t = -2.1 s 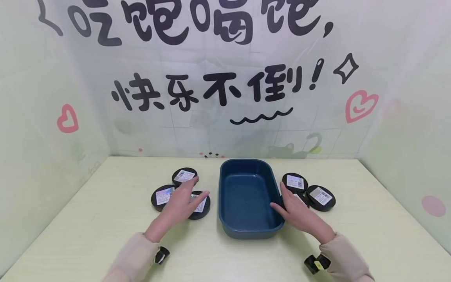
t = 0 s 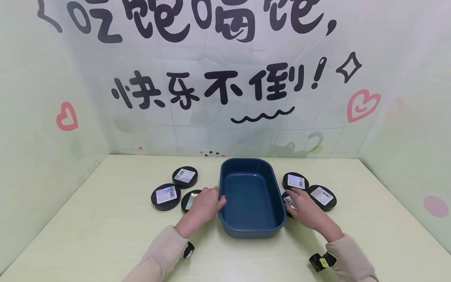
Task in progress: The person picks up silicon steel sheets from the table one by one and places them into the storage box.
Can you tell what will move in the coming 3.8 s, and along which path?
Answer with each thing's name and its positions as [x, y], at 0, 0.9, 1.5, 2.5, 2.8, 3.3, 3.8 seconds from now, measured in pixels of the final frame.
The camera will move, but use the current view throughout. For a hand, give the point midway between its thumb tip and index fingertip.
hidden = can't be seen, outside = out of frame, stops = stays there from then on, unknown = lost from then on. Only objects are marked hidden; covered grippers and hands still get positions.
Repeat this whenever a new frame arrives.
black round disc with white label: [290, 203] [290, 204] [292, 204] [294, 205] [298, 197] [290, 191] [271, 191]
right hand: [279, 197] [282, 203] [284, 201] [288, 205] [292, 197] [284, 187] [265, 186]

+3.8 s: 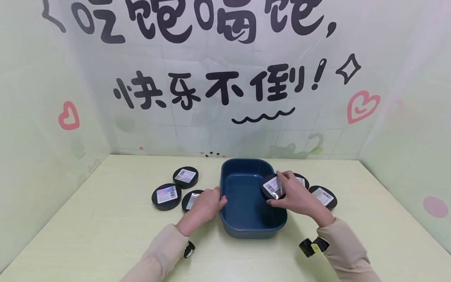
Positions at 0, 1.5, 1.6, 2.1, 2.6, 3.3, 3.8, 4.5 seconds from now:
black round disc with white label: [273, 188] [247, 175] [245, 176] [243, 180] [244, 182] stops
right hand: [266, 185] [238, 175] [236, 176] [235, 182] [235, 184] stops

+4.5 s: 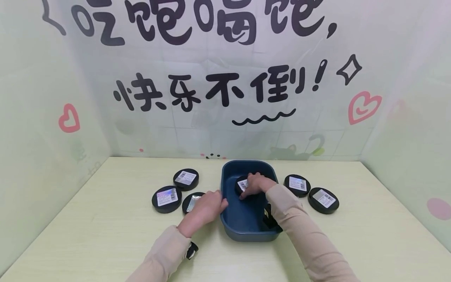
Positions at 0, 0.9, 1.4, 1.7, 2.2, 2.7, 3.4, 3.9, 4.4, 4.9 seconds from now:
right hand: [239, 188] [247, 172] [259, 171] [267, 171] [280, 175] [296, 180] [310, 196] [311, 199] [312, 200] [314, 204]

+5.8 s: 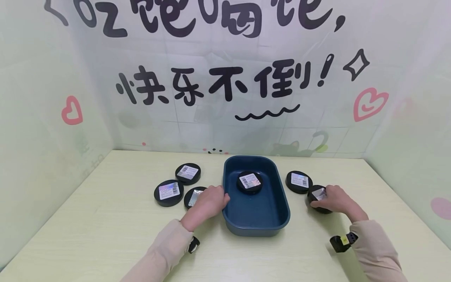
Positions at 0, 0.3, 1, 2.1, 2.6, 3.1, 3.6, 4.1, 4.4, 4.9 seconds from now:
black round disc with white label: [320, 197] [316, 192] [297, 179] [266, 166] [258, 168] [253, 166] [251, 167] [250, 170] [250, 171] [249, 174]
right hand: [312, 202] [307, 196] [289, 180] [258, 172] [250, 173] [244, 171] [241, 172] stops

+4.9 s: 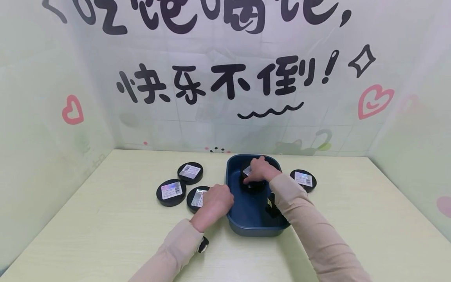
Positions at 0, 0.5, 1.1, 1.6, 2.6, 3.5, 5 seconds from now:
right hand: [242, 173] [241, 173] [240, 175] [241, 177] [242, 179] [247, 165] [292, 161]

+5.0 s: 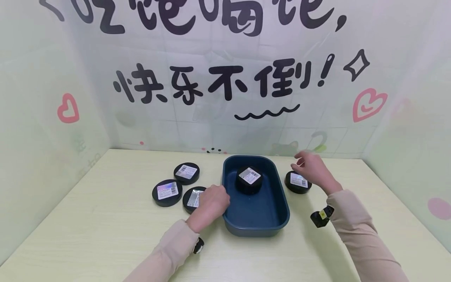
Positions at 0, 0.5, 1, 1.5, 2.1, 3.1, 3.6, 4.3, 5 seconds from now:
right hand: [288, 162] [291, 166] [294, 169] [290, 174] [286, 179] [288, 183] [288, 186] [291, 188] [291, 179]

